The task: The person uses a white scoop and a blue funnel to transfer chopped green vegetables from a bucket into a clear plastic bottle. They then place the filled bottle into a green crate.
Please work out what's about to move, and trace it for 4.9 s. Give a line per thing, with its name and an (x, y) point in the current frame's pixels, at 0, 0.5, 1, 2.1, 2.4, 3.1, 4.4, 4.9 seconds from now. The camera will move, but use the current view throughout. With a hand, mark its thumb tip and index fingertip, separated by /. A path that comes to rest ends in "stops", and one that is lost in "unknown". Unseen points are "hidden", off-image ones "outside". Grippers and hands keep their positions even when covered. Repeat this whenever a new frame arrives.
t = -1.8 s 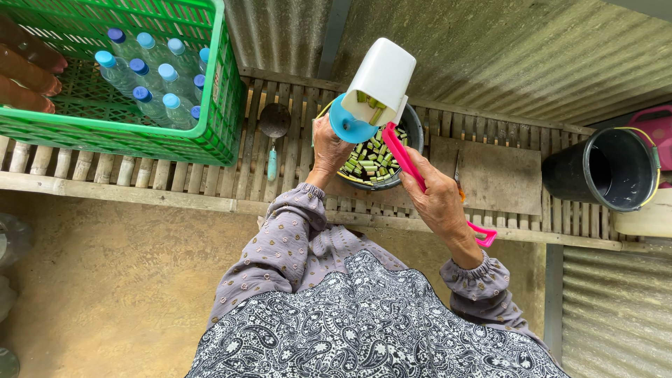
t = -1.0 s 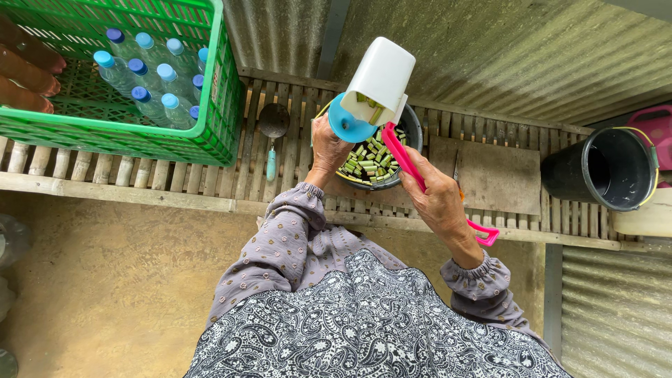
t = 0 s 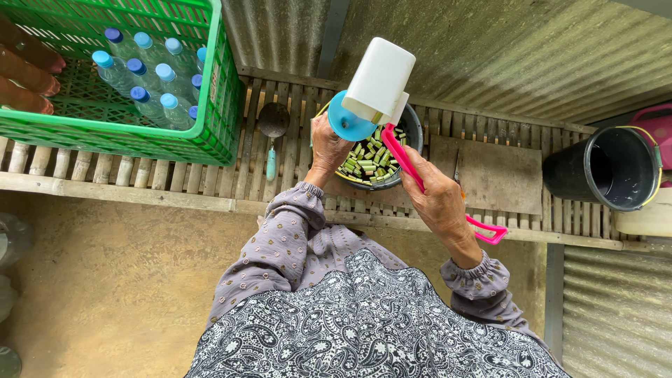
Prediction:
white scoop with pink handle: (379, 85) (383, 87) (379, 127) (397, 88) (381, 86) stops
right hand: (401, 174)/(407, 146) (404, 175)/(408, 150) (382, 163)/(381, 155) (426, 169)/(422, 146) (410, 169)/(409, 143) (412, 166)/(410, 142) (404, 170)/(406, 144) (402, 169)/(405, 143)

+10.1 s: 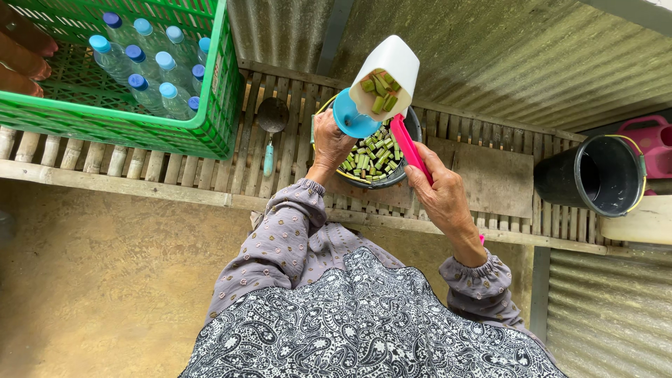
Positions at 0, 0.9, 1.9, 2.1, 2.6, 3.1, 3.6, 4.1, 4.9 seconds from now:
white scoop with pink handle: (385, 83) (385, 83) (404, 82) (410, 93) (378, 120) (386, 127) (411, 84) (382, 80) (380, 80)
right hand: (408, 170)/(413, 144) (407, 169)/(413, 144) (423, 163)/(425, 141) (422, 157)/(420, 141) (388, 165)/(388, 154) (393, 167)/(393, 155) (433, 164)/(431, 143) (404, 170)/(409, 142) (404, 170)/(408, 143)

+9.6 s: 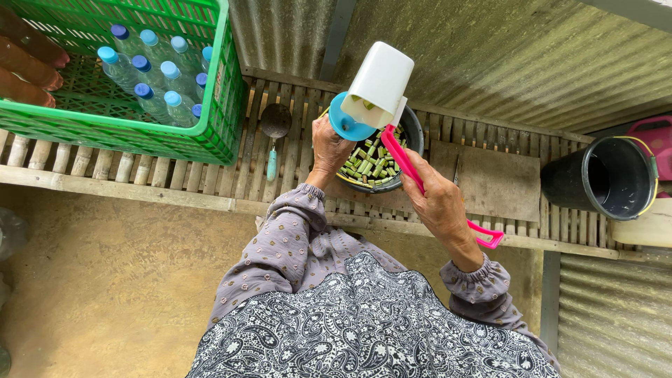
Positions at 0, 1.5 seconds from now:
white scoop with pink handle: (378, 89) (380, 132)
right hand: (402, 178)/(407, 151) (385, 163)/(386, 155)

